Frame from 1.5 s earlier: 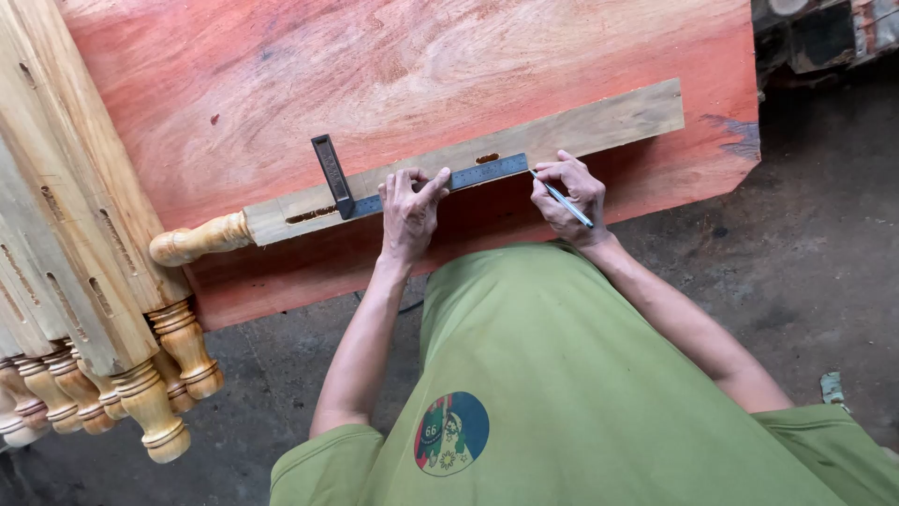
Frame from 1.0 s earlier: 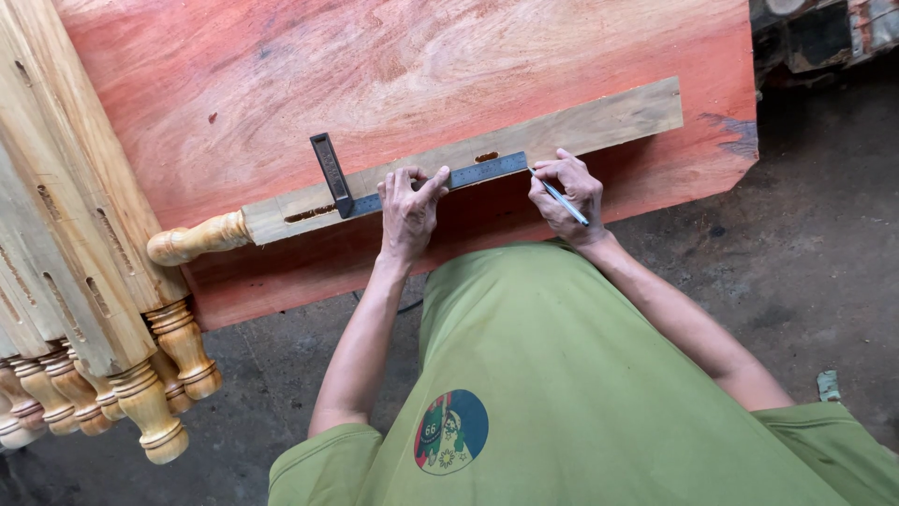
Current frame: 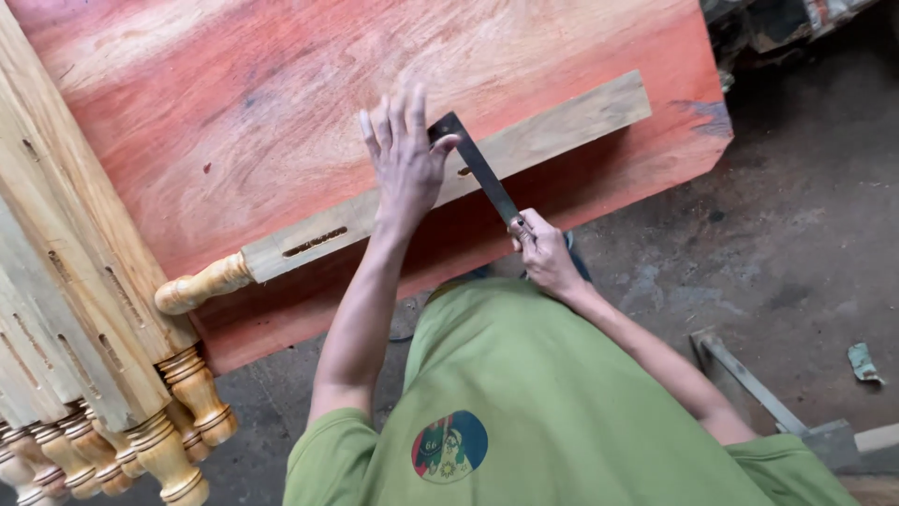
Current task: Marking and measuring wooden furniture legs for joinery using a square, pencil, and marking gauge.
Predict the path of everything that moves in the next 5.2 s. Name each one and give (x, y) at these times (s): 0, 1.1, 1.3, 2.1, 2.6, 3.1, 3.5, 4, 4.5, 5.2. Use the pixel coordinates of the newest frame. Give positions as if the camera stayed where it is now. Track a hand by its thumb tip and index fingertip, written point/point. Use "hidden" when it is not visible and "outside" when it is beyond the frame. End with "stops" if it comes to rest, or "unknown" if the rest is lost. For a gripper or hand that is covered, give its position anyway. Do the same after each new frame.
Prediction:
metal try square: (478, 164) (501, 176) (500, 174) (501, 176) (500, 174) (504, 168) (635, 121) (589, 149) (490, 169) (495, 156)
light blue pencil: (525, 229) (555, 205) (549, 203) (542, 200) (539, 200) (568, 200) hidden hidden hidden (554, 178)
wooden leg with turned end: (428, 187) (428, 187) (428, 187) (428, 187) (428, 187) (428, 187) (419, 183) (431, 208) (436, 202) (435, 191)
left hand: (461, 137)/(419, 87) (467, 141)/(466, 113) (468, 141)/(466, 120) (468, 141)/(465, 120) (468, 141)/(465, 122) (470, 138)/(468, 122) (453, 219)/(416, 144) (441, 205)/(431, 165) (464, 153)/(464, 136) (476, 145)/(473, 121)
right hand: (512, 222)/(515, 238) (553, 207)/(545, 194) (547, 205)/(540, 192) (538, 202)/(531, 188) (534, 202)/(528, 189) (559, 191)/(562, 204) (646, 181)/(620, 197) (596, 209)/(574, 230) (519, 201)/(513, 207) (551, 175)/(550, 174)

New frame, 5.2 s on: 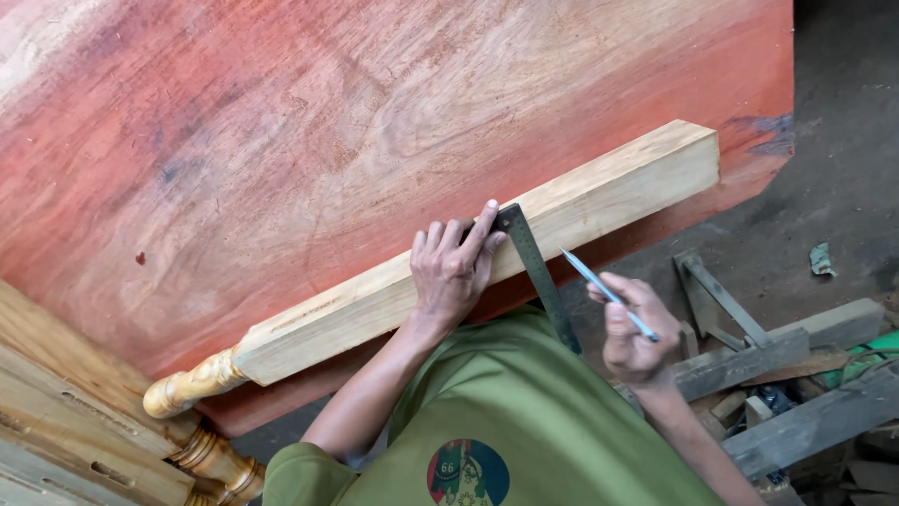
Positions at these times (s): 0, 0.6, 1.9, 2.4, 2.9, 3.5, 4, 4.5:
metal try square: (530, 253) (532, 249) (534, 256) (576, 196) (546, 192) (291, 152) hidden hidden
light blue pencil: (611, 297) (570, 270) (598, 313) hidden hidden hidden hidden hidden
stack of turned wooden legs: (77, 429) (77, 429) (77, 429) (77, 429) (77, 429) (77, 429) outside outside
left hand: (502, 234)/(497, 205) (505, 232)/(497, 203) (503, 233)/(493, 207) (511, 233)/(440, 203) (265, 459)/outside (261, 459)/(276, 439) (283, 427)/(289, 416) (232, 450)/(239, 435)
right hand: (612, 303)/(603, 281) (571, 278)/(563, 259) (594, 305)/(584, 304) (578, 249)/(573, 253) (558, 246)/(590, 235) (264, 201)/(281, 159) outside outside

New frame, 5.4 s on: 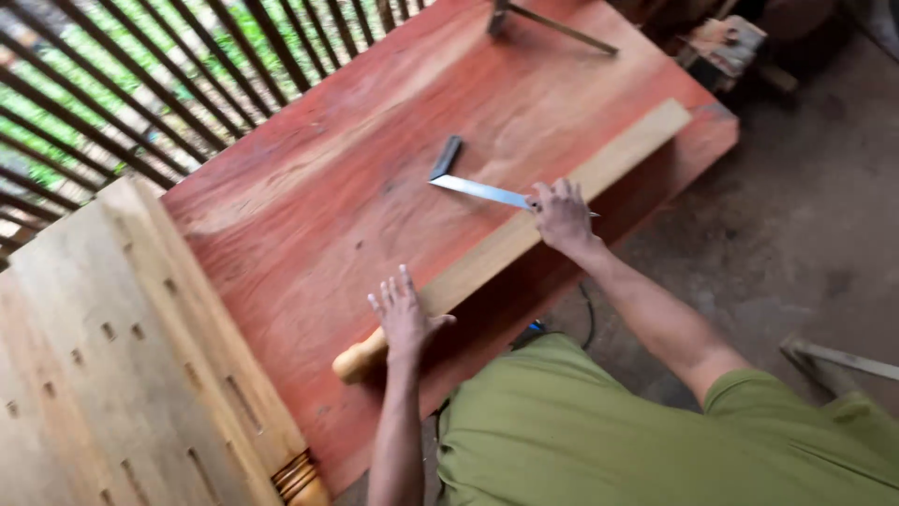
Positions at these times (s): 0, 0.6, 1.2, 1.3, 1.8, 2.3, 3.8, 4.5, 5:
metal try square: (471, 188) (480, 183) (587, 86) (652, 73) (715, 131) (718, 127) (723, 105) (673, 102) (663, 106)
light blue pencil: (562, 209) (581, 161) hidden hidden hidden hidden hidden hidden hidden
wooden leg with turned end: (513, 239) (506, 246) (503, 265) (508, 270) (516, 260) (503, 245) (503, 250) (523, 277) (519, 279)
left hand: (451, 324)/(401, 266) (480, 296)/(456, 265) (444, 322)/(444, 293) (449, 326)/(450, 299) (456, 328)/(451, 293) (479, 299)/(457, 252) (516, 266)/(501, 246) (525, 305)/(501, 279) (497, 315)/(488, 282)
right hand: (529, 201)/(534, 193) (527, 175)/(541, 151) (606, 131)/(606, 135) (661, 130)/(664, 136) (721, 178)/(725, 183) (722, 176)/(725, 180) (727, 150)/(728, 155) (671, 135)/(671, 137) (673, 151)/(670, 143)

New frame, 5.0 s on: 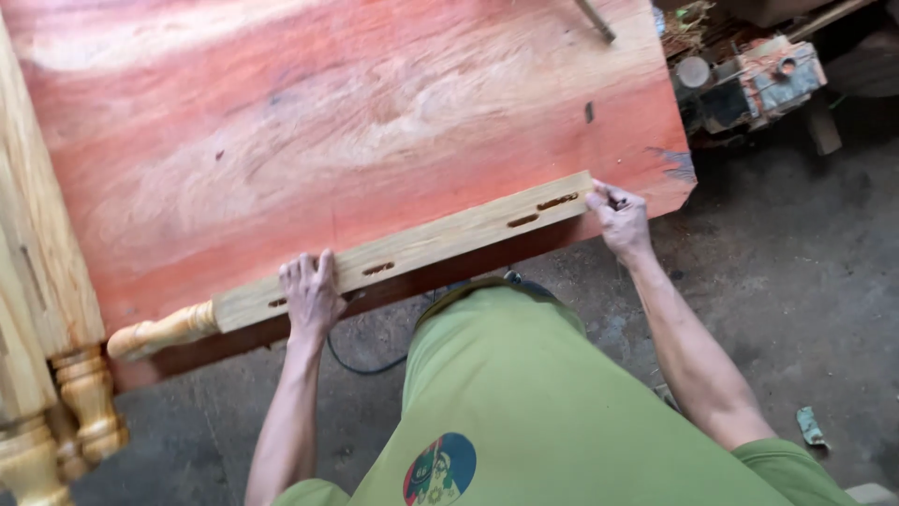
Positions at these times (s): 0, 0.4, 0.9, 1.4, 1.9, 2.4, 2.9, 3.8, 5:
metal try square: (590, 141) (516, 158) (472, 194) (482, 199) (484, 198) (478, 199) (482, 199) (487, 193) (481, 200)
light blue pencil: hidden hidden hidden (596, 149) (613, 153) (614, 181) (614, 182) (615, 179) (536, 218)
left hand: (327, 294)/(328, 258) (390, 215)/(388, 194) (425, 176)/(424, 178) (434, 207)/(427, 203) stops
right hand: (585, 194)/(589, 183) (552, 194)/(560, 178) (565, 166)/(563, 168) (568, 167)/(565, 162) (582, 158)/(586, 173) (597, 187)/(586, 179) (598, 184)/(587, 175) (598, 181)/(590, 172) (503, 214)/(502, 209)

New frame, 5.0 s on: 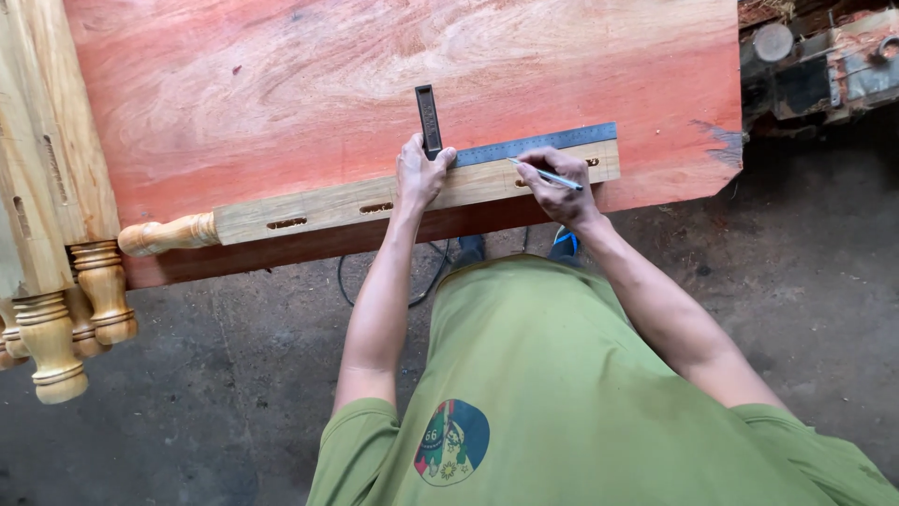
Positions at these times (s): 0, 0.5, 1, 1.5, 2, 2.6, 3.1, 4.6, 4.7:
metal try square: (499, 150) (498, 152) (497, 153) (494, 149) (490, 177) (500, 196) (501, 196) (632, 228) (663, 229)
light blue pencil: (549, 176) (543, 175) (543, 176) (614, 185) hidden hidden (530, 187) hidden hidden
left hand: (451, 151)/(439, 150) (449, 152)/(437, 149) (449, 152)/(437, 149) (449, 140)/(418, 110) (476, 140)/(463, 148) (483, 156)/(485, 130) (484, 158)/(486, 135) (575, 257)/(585, 234) (546, 264)/(559, 209)
right hand: (515, 167)/(514, 160) (515, 165)/(518, 164) (514, 165)/(517, 164) (588, 146)/(574, 151) (522, 229)/(521, 238) (556, 226)/(545, 232) (523, 188)/(524, 173) (589, 247)/(587, 241) (629, 255)/(618, 254)

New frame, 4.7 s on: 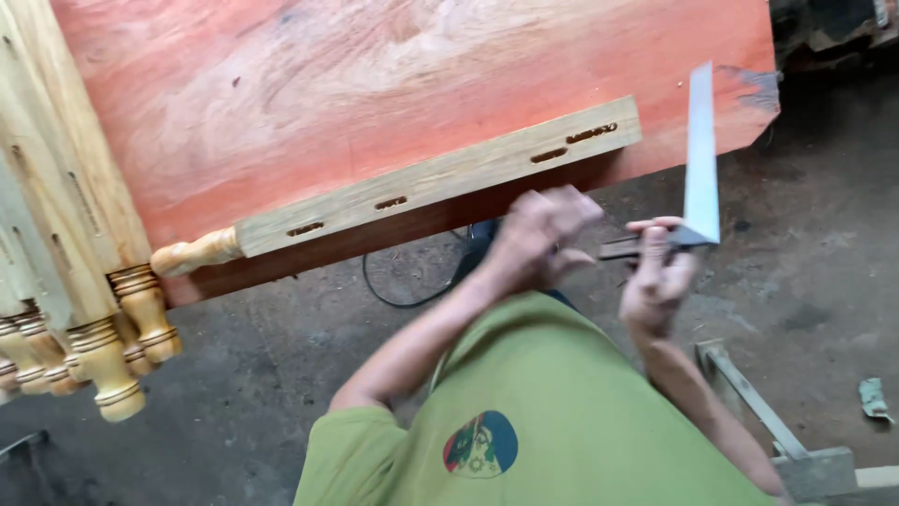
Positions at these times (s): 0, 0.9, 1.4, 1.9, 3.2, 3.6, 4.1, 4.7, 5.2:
metal try square: (700, 197) (551, 107) (507, 107) (511, 106) (508, 108) (507, 103) (505, 96) (510, 101) (747, 101)
light blue pencil: hidden hidden hidden hidden hidden hidden (557, 137) (575, 174) hidden
wooden leg with turned end: (417, 187) (434, 168) (433, 168) (433, 168) (433, 168) (433, 168) (433, 168) (433, 168) (429, 176)
left hand: (575, 245)/(583, 188) (441, 195)/(424, 159) (496, 202)/(523, 159) (490, 194)/(523, 156) (488, 196)/(522, 159) (490, 196)/(522, 158) (490, 198)/(520, 162) (494, 200)/(524, 163) (450, 192)/(438, 143)
right hand: (664, 229)/(652, 228) (570, 179)/(574, 181) (509, 171)/(511, 171) (517, 165)/(517, 169) (518, 168)/(516, 169) (549, 176)/(546, 176) (549, 138)/(549, 127) (565, 172)/(565, 183) (715, 153)/(713, 167)

